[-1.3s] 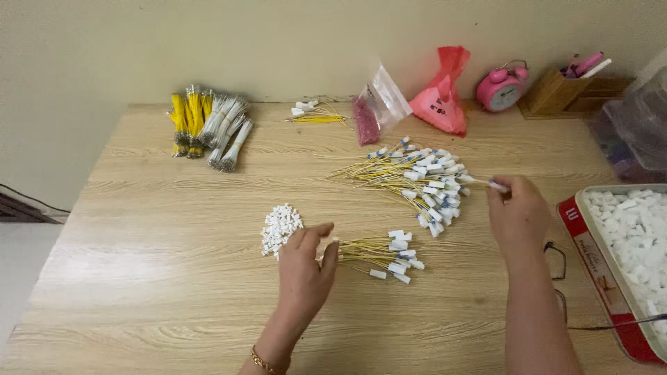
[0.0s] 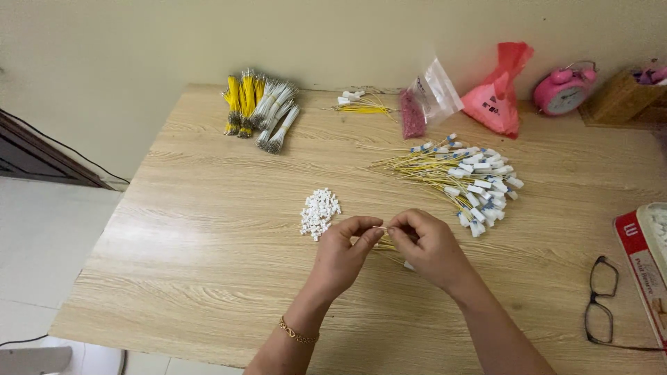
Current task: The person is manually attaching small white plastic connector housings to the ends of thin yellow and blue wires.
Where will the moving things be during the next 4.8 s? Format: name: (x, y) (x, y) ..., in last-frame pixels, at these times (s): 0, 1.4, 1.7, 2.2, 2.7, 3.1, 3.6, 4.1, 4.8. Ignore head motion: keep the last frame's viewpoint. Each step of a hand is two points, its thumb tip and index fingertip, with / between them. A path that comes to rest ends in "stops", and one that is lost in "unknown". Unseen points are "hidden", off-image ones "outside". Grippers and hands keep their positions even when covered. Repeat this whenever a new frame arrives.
small white connector housing: hidden hidden hidden hidden (363, 220) (377, 232) stops
left hand: (378, 231)/(380, 223) (376, 229)/(379, 233) (318, 206)/(317, 197) (335, 210)/(334, 206) (358, 219)/(359, 214) (370, 236)/(376, 230) (373, 236)/(379, 230) (370, 230)/(377, 234) (366, 231)/(375, 227)

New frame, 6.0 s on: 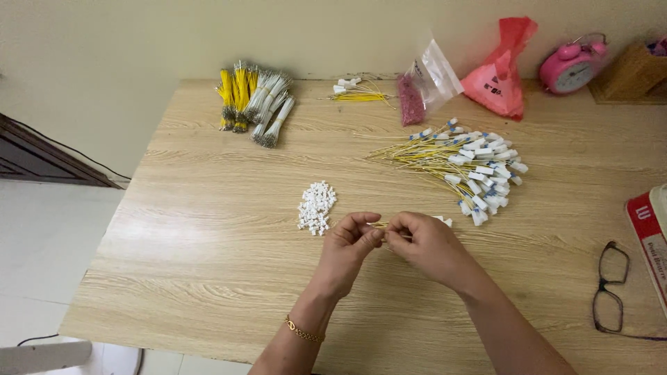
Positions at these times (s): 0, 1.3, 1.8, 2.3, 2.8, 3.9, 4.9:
yellow wire with white and blue plug: hidden (437, 190) (413, 214) (405, 212) (390, 220) (391, 224) (389, 227)
left hand: (377, 231)/(378, 218) (389, 209)/(379, 183) (403, 212)/(395, 181) (367, 220)/(365, 223) (376, 223)/(375, 219) (373, 220)/(379, 223) (375, 224)/(379, 227)
right hand: (389, 236)/(392, 239) (458, 186)/(468, 184) (431, 213)/(436, 209) (440, 219)/(445, 206) (391, 225)/(394, 220) (395, 226)/(393, 228) (393, 230)/(392, 231)

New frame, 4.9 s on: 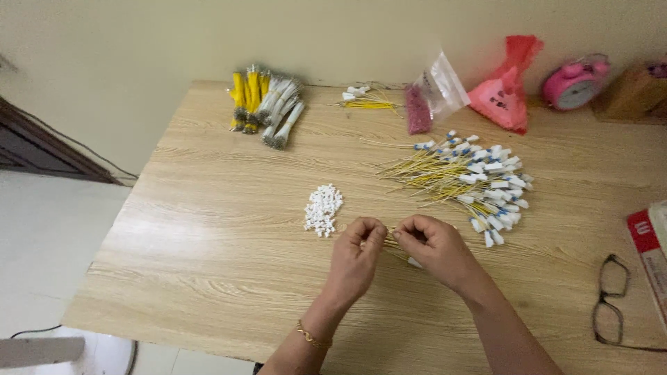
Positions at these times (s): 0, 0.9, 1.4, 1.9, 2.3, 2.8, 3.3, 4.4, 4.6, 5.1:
yellow wire with white and blue plug: hidden hidden hidden hidden hidden hidden hidden (447, 177) (421, 206) (424, 220)
small white connector housing: hidden hidden (375, 219) (386, 230) (388, 232) hidden hidden hidden hidden hidden
left hand: (384, 229)/(386, 232) (338, 201)/(333, 201) (370, 222)/(374, 212) (378, 231)/(383, 225) (382, 234)/(386, 228) (383, 232)/(388, 229) (374, 235)/(378, 224) (407, 222)/(397, 188) (416, 225)/(407, 192) (384, 236)/(387, 238)
right hand: (399, 236)/(399, 237) (403, 232)/(403, 237) (400, 233)/(399, 238) (402, 233)/(403, 238) (402, 234)/(404, 238) (395, 234)/(398, 234) (477, 191)/(482, 183) (466, 175)/(474, 167) (440, 206)/(439, 198) (474, 199)/(472, 196)

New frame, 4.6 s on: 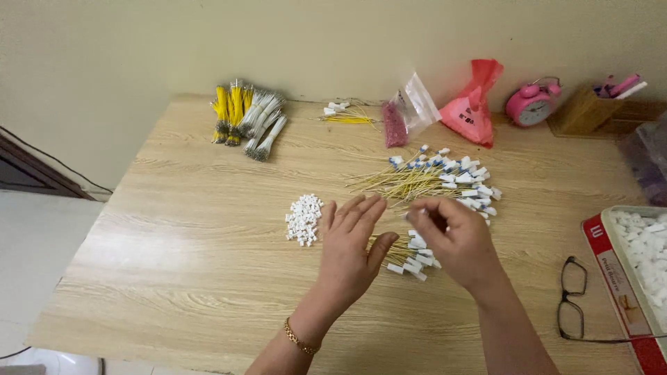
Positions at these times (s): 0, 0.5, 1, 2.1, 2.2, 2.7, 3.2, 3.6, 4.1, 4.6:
yellow wire with white and blue plug: (398, 217) (401, 230) (377, 239) (376, 237) (374, 238) (376, 234) (373, 240) (373, 240) (371, 237) (377, 235)
left hand: (394, 234)/(384, 202) (364, 246)/(366, 249) (371, 245)/(371, 240) (327, 209)/(319, 202) (320, 205)/(318, 200) (318, 206)/(315, 208) (353, 243)/(356, 235) (357, 245)/(361, 237) (360, 250)/(361, 242) (367, 240)/(370, 236)
right hand: (415, 216)/(415, 208) (446, 209)/(445, 206) (381, 243)/(380, 239) (376, 242)/(377, 243) (374, 240)/(375, 242) (376, 236)/(375, 239) (376, 243)/(377, 246) (378, 245)/(380, 249) (375, 249)/(381, 247) (377, 240)/(378, 241)

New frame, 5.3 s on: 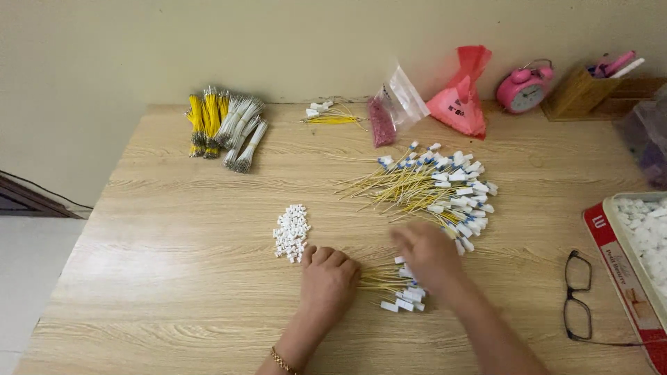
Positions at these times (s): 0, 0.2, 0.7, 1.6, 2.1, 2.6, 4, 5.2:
yellow wire with white and blue plug: (363, 178) (364, 177) (362, 146) (386, 261) (374, 265) (370, 262) (368, 249) (366, 254)
left hand: (357, 269)/(353, 269) (358, 267)/(359, 262) (350, 248)/(351, 240) (355, 267)/(354, 268) (354, 268)/(363, 264) (354, 267)/(361, 264) (339, 246)/(341, 241) (338, 253)/(345, 248)
right hand: (391, 241)/(392, 236) (394, 170)/(394, 164) (381, 168)/(385, 165) (421, 260)/(420, 236) (380, 270)/(379, 267) (377, 267)/(373, 266) (369, 250)/(370, 255) (364, 258)/(368, 259)

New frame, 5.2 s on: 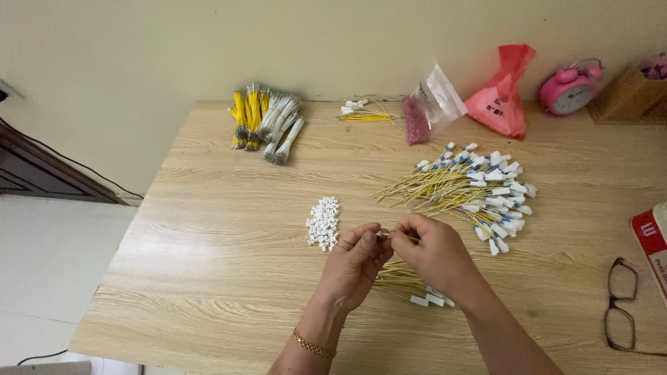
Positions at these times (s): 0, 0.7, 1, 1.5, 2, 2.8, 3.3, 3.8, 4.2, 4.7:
yellow wire with white and blue plug: hidden hidden hidden hidden (407, 179) (429, 223) (409, 241) (409, 239) (404, 242) (413, 244)
left hand: (368, 232)/(375, 228) (377, 239)/(377, 227) (379, 250)/(381, 240) (401, 252)/(397, 246) (386, 235)/(380, 235) (412, 229)/(409, 230) (404, 245)/(399, 245) (391, 243)/(396, 239) (389, 241)/(393, 244) (335, 232)/(331, 223)
right hand: (393, 237)/(397, 240) (392, 240)/(398, 240) (390, 254)/(393, 257) (443, 185)/(447, 182) (431, 166)/(424, 168) (452, 236)/(451, 224) (410, 249)/(411, 239) (416, 244)/(413, 243) (409, 246)/(406, 247) (414, 249)/(413, 250)

